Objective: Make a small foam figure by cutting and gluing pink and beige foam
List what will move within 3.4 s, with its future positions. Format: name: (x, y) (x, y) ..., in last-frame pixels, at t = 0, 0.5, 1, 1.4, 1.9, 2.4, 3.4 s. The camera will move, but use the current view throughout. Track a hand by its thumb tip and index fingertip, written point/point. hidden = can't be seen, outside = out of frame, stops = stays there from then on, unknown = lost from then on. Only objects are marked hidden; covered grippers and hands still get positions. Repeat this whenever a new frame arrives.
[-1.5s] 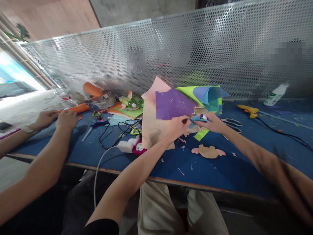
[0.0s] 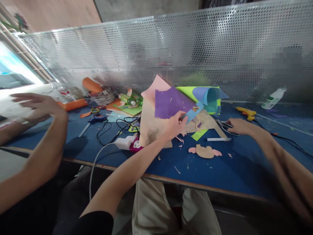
light blue foam piece: (193, 114) (180, 107) (189, 112) (195, 120) (193, 122) stops
metal scissors: (224, 125) (239, 114) (213, 133) (213, 132) (212, 133) (211, 129) hidden
left hand: (188, 118)/(187, 118) (177, 111)/(177, 113) (185, 114)/(184, 115) (194, 121)/(194, 122) (196, 121)/(196, 126) (195, 121)/(196, 126) (197, 122)/(197, 129)
right hand: (227, 128)/(225, 125) (233, 120)/(239, 124) (206, 136)/(212, 137) (205, 135)/(210, 138) (205, 137)/(210, 139) (205, 135)/(217, 137) unknown

